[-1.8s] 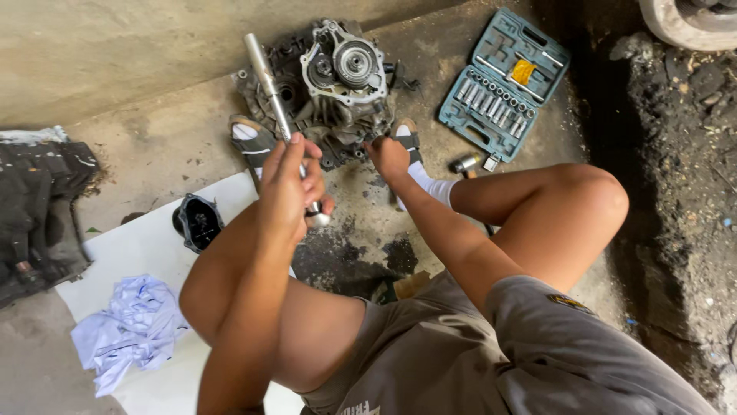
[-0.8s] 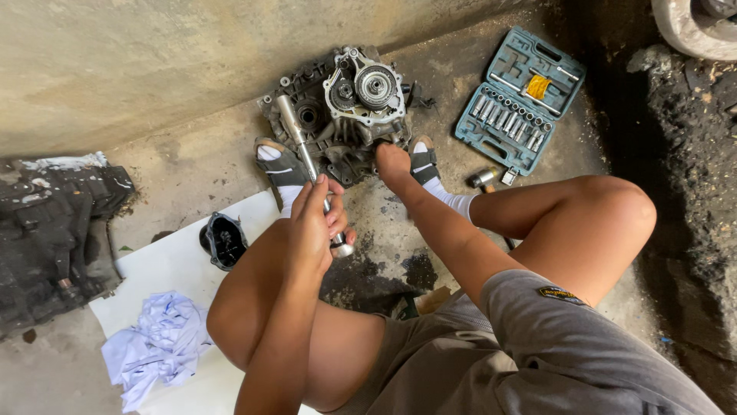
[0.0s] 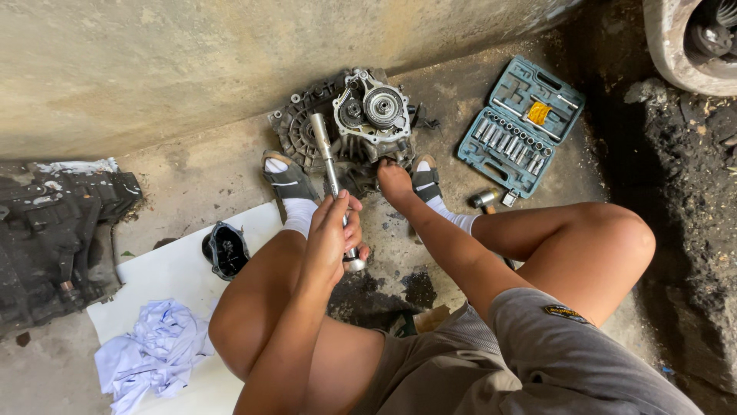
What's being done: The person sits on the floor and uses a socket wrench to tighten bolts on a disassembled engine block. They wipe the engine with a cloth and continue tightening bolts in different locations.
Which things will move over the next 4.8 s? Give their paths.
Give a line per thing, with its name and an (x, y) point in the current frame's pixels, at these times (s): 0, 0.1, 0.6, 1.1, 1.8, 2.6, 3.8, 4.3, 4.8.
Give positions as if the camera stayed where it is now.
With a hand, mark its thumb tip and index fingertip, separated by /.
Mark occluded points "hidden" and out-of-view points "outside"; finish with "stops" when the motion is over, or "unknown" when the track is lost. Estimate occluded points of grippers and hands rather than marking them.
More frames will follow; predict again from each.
chrome ratchet socket wrench: (335, 190) (337, 191) (332, 193) (335, 193) (335, 197) (341, 199) (349, 200) stops
left hand: (343, 194)/(356, 209) (344, 195)/(358, 210) (340, 197)/(353, 211) (344, 200)/(357, 214) (344, 202)/(357, 217) (349, 207)/(364, 221) (358, 207)/(370, 222) stops
right hand: (382, 168)/(381, 159) (374, 177)/(380, 175) (393, 136)/(391, 107) (361, 149)/(365, 109) (383, 180)/(393, 180) (382, 168)/(383, 163) (382, 183)/(383, 177) (383, 173)/(383, 162) (380, 172)/(385, 164)

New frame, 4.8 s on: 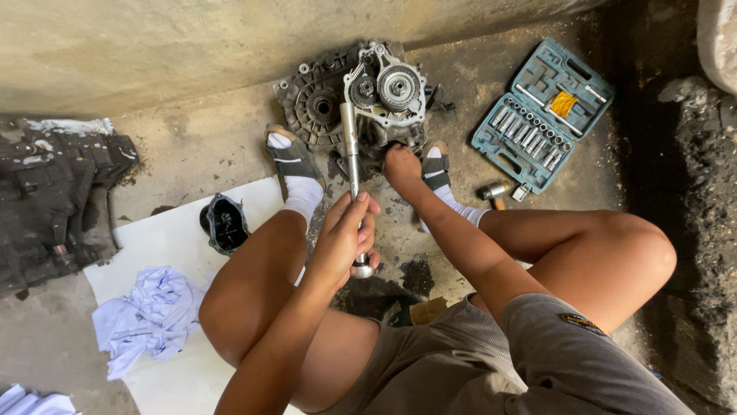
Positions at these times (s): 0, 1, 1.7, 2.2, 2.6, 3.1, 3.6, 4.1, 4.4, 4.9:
bunch of steel bolts: hidden hidden hidden hidden hidden hidden hidden (430, 148) (453, 149) (452, 174)
right hand: (389, 154)/(395, 146) (389, 154)/(392, 151) (428, 147)/(425, 152) (411, 143)/(422, 136) (412, 144)/(430, 136) (412, 140)/(422, 135) (414, 143)/(424, 136) (420, 137)/(427, 129) (466, 136)/(462, 138) (464, 158)/(453, 164)

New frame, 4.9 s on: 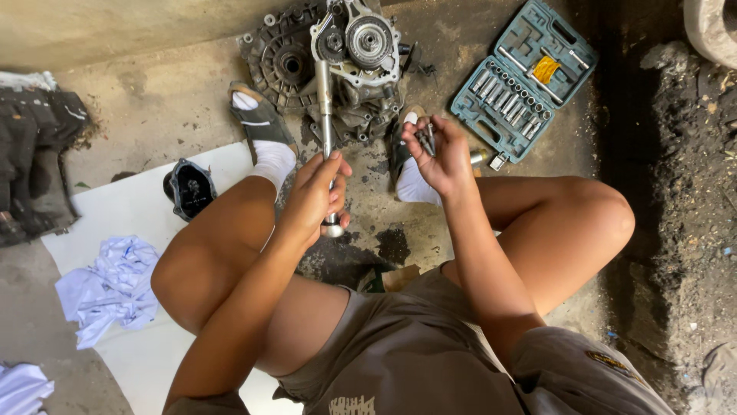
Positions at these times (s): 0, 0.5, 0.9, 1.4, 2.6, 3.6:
chrome ratchet socket wrench: (327, 146) (328, 145) (356, 138) (362, 136) (466, 113) hidden
bunch of steel bolts: (426, 138) (402, 164) (397, 171) (390, 179) hidden hidden
left hand: (337, 157)/(345, 174) (337, 151)/(346, 166) (363, 143)/(387, 140) (369, 133)/(392, 148) (161, 189)/(182, 205) (230, 87)/(237, 106)
right hand: (439, 121)/(427, 127) (400, 144)/(386, 144) (368, 168)/(368, 138) (399, 196)/(403, 176) (527, 150)/(511, 157) (521, 27)/(533, 54)

